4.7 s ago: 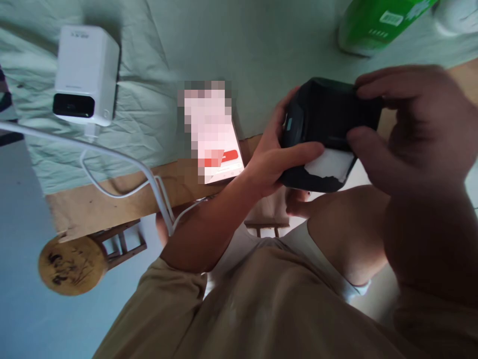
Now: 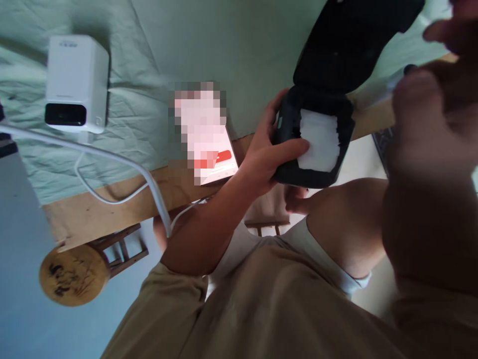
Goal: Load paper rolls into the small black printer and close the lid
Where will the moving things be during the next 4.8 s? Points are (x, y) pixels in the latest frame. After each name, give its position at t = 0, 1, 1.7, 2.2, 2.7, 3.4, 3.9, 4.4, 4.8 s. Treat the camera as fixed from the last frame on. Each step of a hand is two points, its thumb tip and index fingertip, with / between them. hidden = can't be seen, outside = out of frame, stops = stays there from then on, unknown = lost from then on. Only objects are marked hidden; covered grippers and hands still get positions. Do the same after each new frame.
white paper roll with narrow core: (319, 140) (321, 166) (318, 159) (324, 146) (416, 119) (356, 100) (356, 100) hidden hidden
white paper roll with wide black core: (392, 85) (392, 85) (392, 85) (392, 85) (392, 85) (397, 85) (399, 85) (365, 105) (319, 132)
left hand: (311, 139)/(295, 94) (318, 114)/(312, 121) (281, 110)/(297, 117) (306, 113)/(305, 125) (301, 107)/(303, 125) (281, 111)/(295, 118) (287, 111)/(296, 120) (298, 114)/(305, 113) (310, 126)/(293, 95)
right hand: (388, 103)/(407, 38) (321, 151)/(330, 98) (332, 155)/(374, 92) (319, 133)/(318, 122) (417, 128)/(404, 95) (355, 119)/(395, 70) (377, 102)/(416, 55) unknown

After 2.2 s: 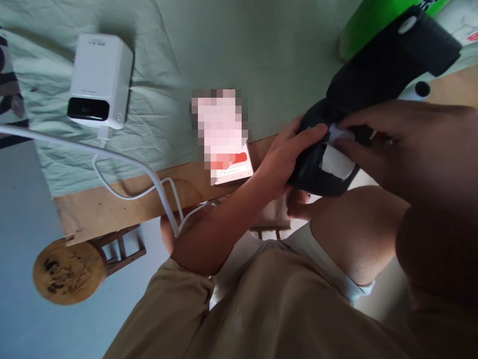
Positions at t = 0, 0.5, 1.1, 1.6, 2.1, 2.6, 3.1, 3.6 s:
small black printer: (330, 148) (330, 146) (329, 142) (331, 141) (330, 142) (328, 140) (338, 138) (335, 137)
white paper roll with narrow core: (338, 152) (430, 130) (368, 110) (368, 110) hidden hidden hidden hidden
white paper roll with wide black core: (412, 94) (412, 94) (410, 97) (409, 98) (380, 114) (340, 137) (342, 167) (332, 168)
left hand: (329, 119)/(326, 130) (325, 112)/(323, 130) (301, 115)/(315, 123) (309, 115)/(318, 124) (321, 119)/(326, 118) (333, 131)/(315, 101) (338, 144)/(319, 100) (333, 125)/(327, 118)
right hand: (337, 138)/(334, 128) (435, 138)/(421, 107) (369, 127)/(410, 84) (387, 113)/(426, 71) unknown

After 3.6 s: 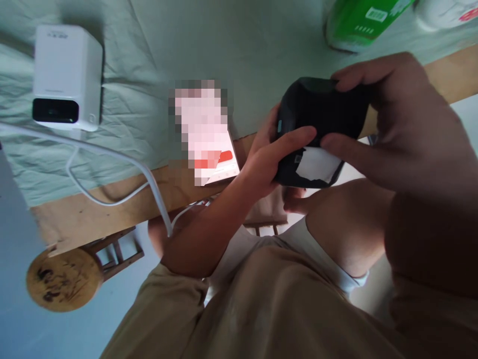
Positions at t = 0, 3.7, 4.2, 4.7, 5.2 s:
white paper roll with narrow core: hidden (367, 95) (326, 130) (324, 130) (325, 148)
white paper roll with wide black core: (318, 165) hidden (394, 94) stops
left hand: (316, 119)/(310, 112) (315, 113)/(303, 101) (323, 125)/(308, 98) (320, 123)/(309, 99) (321, 141)/(301, 98)
right hand: (323, 145)/(329, 87) (355, 123)/(377, 71) (327, 152)/(328, 146) (328, 164)/(325, 156) unknown

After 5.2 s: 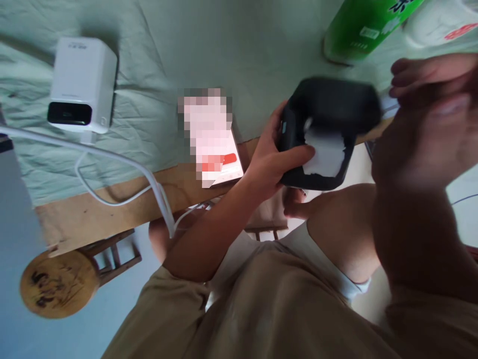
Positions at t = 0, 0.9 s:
white paper roll with narrow core: (325, 152) (322, 164)
left hand: (321, 144)/(302, 105) (292, 114)/(304, 122)

